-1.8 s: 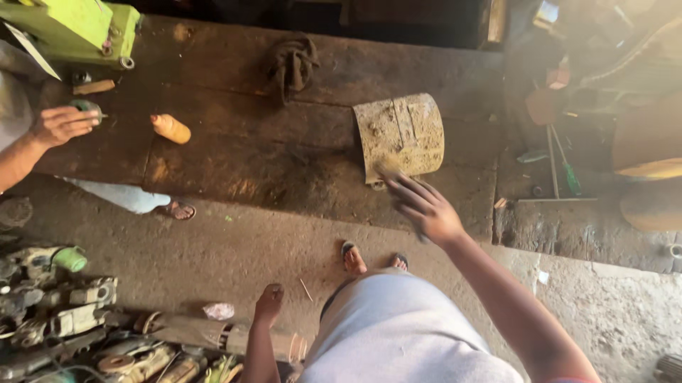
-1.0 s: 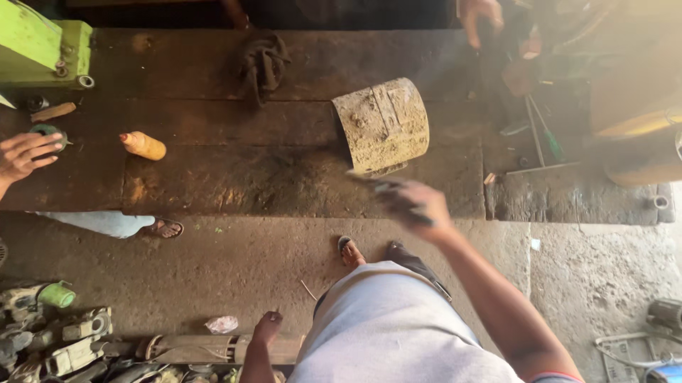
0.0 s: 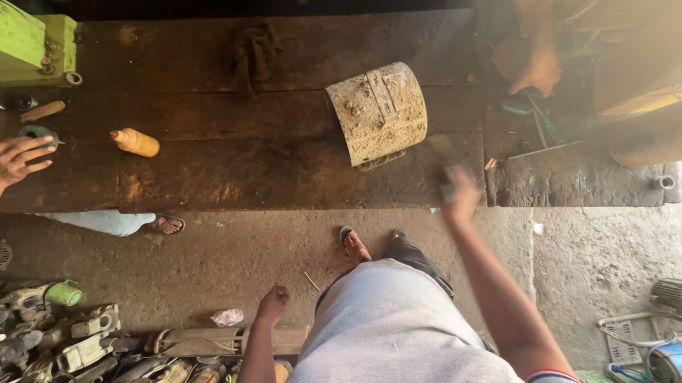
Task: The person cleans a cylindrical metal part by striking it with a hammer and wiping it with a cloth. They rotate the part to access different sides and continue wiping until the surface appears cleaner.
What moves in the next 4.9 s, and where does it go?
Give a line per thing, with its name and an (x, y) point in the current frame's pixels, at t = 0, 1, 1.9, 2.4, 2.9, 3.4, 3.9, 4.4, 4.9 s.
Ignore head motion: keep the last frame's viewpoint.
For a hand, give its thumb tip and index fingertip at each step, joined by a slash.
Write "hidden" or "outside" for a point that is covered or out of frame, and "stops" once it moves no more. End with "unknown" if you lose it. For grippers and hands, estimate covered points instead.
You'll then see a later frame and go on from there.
dirty cylindrical metal motor housing: (378, 115) (378, 115) (397, 129) (393, 123) (393, 129) (409, 144) (423, 136) (417, 132) (411, 132)
dark-handled paintbrush: (445, 170) (484, 129) (489, 99) (475, 57) (474, 113) (483, 116) (523, 86) (486, 134) (449, 192)
left hand: (292, 290)/(289, 284) (295, 277)/(289, 273) (420, 140)/(379, 111) (420, 136)/(378, 107) (418, 145)/(381, 110) (415, 117)/(399, 88) (413, 114)/(393, 89) (401, 110)/(390, 89) (383, 106)/(380, 81)
right hand: (439, 181)/(438, 169) (459, 141)/(451, 130) (473, 109)/(471, 102) (470, 67)/(471, 54) (480, 108)/(477, 95) (482, 111)/(480, 100) (499, 93)/(499, 83) (481, 131)/(477, 118) (438, 195)/(438, 185)

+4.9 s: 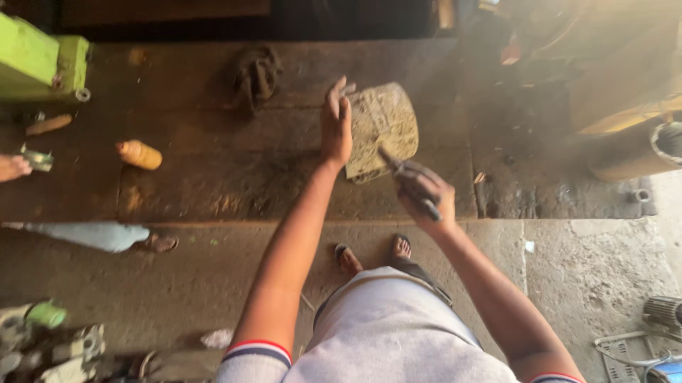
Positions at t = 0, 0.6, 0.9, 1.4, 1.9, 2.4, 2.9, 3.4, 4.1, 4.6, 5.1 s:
dirty cylindrical metal motor housing: (379, 131) (377, 124) (377, 124) (377, 124) (377, 124) (377, 124) (381, 114) (376, 119) (380, 124) (386, 128) (386, 131)
dark-handled paintbrush: (408, 182) (327, 143) (335, 153) (361, 164) (453, 156) (455, 170) (451, 169) (465, 160) (487, 111) (478, 145) (470, 124)
left hand: (345, 101)/(345, 80) (304, 161)/(307, 143) (301, 169)/(305, 156) (301, 173)/(307, 162) (289, 189)/(294, 178) (353, 144)/(334, 123) (400, 109)/(370, 85) (357, 124)/(384, 95) (408, 118)/(386, 100) (405, 124)/(393, 107) (389, 115)/(389, 99)
right hand: (398, 186)/(397, 175) (341, 156)/(332, 134) (340, 161)/(332, 141) (357, 172)/(351, 154) (428, 173)/(427, 161) (443, 180)/(437, 169) (444, 180)/(443, 170) (463, 170)/(463, 159) (477, 116)/(477, 109) (468, 155)/(469, 146) (461, 141)/(464, 137)

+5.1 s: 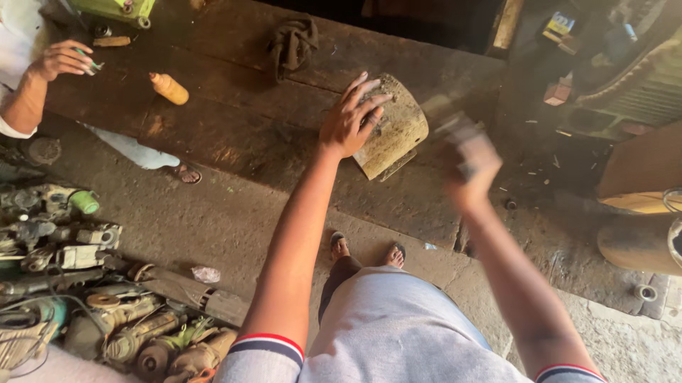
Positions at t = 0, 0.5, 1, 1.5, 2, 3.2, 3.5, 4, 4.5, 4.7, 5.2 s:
dark-handled paintbrush: (455, 138) (476, 146) (438, 166) (454, 151) (413, 174) (422, 115) (433, 130) (471, 135) (455, 149) (417, 162) (478, 150)
left hand: (382, 109)/(388, 94) (383, 105)/(387, 94) (382, 105)/(385, 95) (381, 106)/(384, 96) (381, 105)/(383, 96) (379, 102)/(374, 69) (377, 100)/(375, 70) (369, 94)/(368, 66) stops
right hand: (442, 153)/(445, 149) (461, 158)/(459, 154) (433, 175)/(438, 164) (440, 163)/(438, 157) (427, 170)/(423, 163) (443, 115)/(439, 103) (454, 133)/(449, 126) (456, 152)/(453, 141) (441, 169)/(438, 165) (426, 175)/(421, 172) (464, 165)/(464, 156)

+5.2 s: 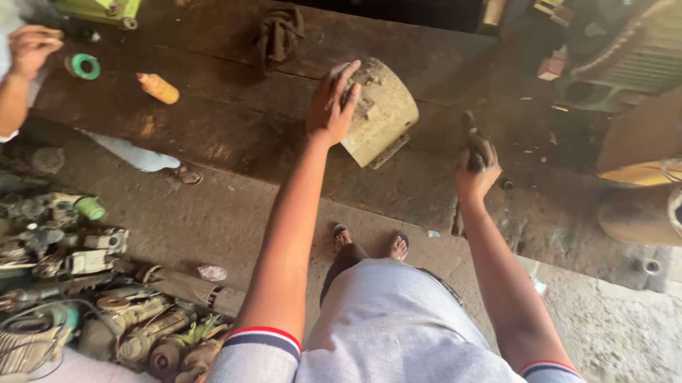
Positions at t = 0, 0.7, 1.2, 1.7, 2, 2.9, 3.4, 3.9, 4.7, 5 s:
dirty cylindrical metal motor housing: (375, 113) (377, 116) (376, 116) (373, 118) (323, 116) (298, 92) (307, 71) (335, 135) (333, 150) (319, 119)
dark-handled paintbrush: (473, 141) (419, 163) (399, 184) (468, 179) (488, 177) (441, 188) (433, 190) (481, 222) (461, 233) (476, 230)
left hand: (357, 89)/(356, 66) (361, 91)/(359, 68) (363, 94)/(358, 72) (384, 113)/(355, 85) (300, 106)/(296, 73) (313, 77)/(287, 60) (319, 35)/(297, 42) (364, 185)/(352, 176) (358, 201)/(350, 197) (341, 157)/(329, 156)
right hand: (460, 158)/(459, 148) (414, 169)/(415, 159) (400, 191)/(398, 181) (462, 173)/(464, 169) (488, 173)/(488, 168) (449, 187)/(449, 182) (440, 195)/(443, 190) (488, 226)/(490, 219) (465, 233)/(464, 224) (481, 236)/(483, 227)

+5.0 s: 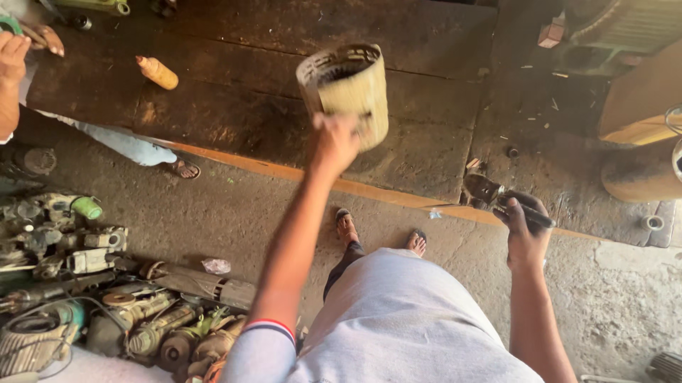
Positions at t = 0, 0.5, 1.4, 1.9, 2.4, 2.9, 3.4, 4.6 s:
dirty cylindrical metal motor housing: (345, 96) (339, 95) (355, 127) (364, 136) (340, 128) (353, 125) (346, 129) (355, 126)
dark-handled paintbrush: (506, 201) (502, 200) (484, 191) (463, 175) (414, 184) (489, 154) (375, 84) (361, 43)
left hand: (369, 133)/(356, 133) (365, 124)/(355, 118) (393, 182)/(385, 160) (383, 205)/(383, 185) (328, 115)/(324, 100) (346, 107)/(338, 99) (322, 98)/(319, 94) (305, 89)/(304, 78)
right hand: (513, 206)/(513, 198) (507, 201)/(508, 194) (488, 193)/(490, 184) (464, 171)/(471, 166) (411, 190)/(419, 181) (454, 193)/(490, 178) (357, 102)/(377, 61) (341, 47)/(345, 41)

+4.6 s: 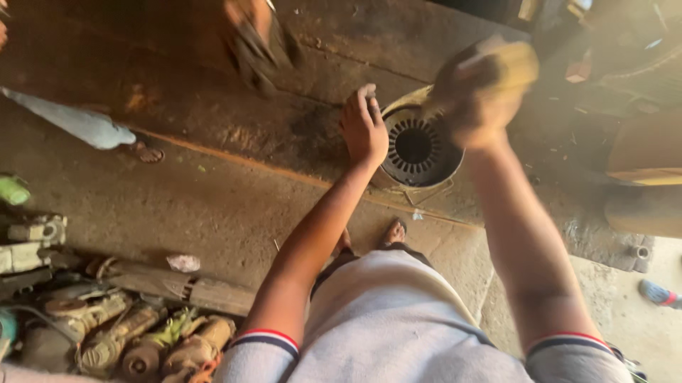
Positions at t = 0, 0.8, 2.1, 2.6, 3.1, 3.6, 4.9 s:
dirty cylindrical metal motor housing: (416, 144) (417, 140) (425, 148) (425, 145) (420, 139) (425, 143) (403, 104)
dark-handled paintbrush: (485, 77) (498, 65) (519, 97) (503, 102) (477, 93) (486, 135) (504, 226)
left hand: (375, 97)/(373, 83) (378, 98)/(376, 83) (384, 100)/(381, 86) (384, 91)/(382, 78) (386, 95)/(385, 81) (391, 88)/(389, 77) (411, 66)/(392, 59)
right hand: (460, 76)/(461, 67) (438, 85)/(442, 78) (489, 84)/(495, 86) (486, 92)/(488, 89) (473, 97)/(481, 81) (478, 129)/(480, 113) (501, 244)/(510, 223)

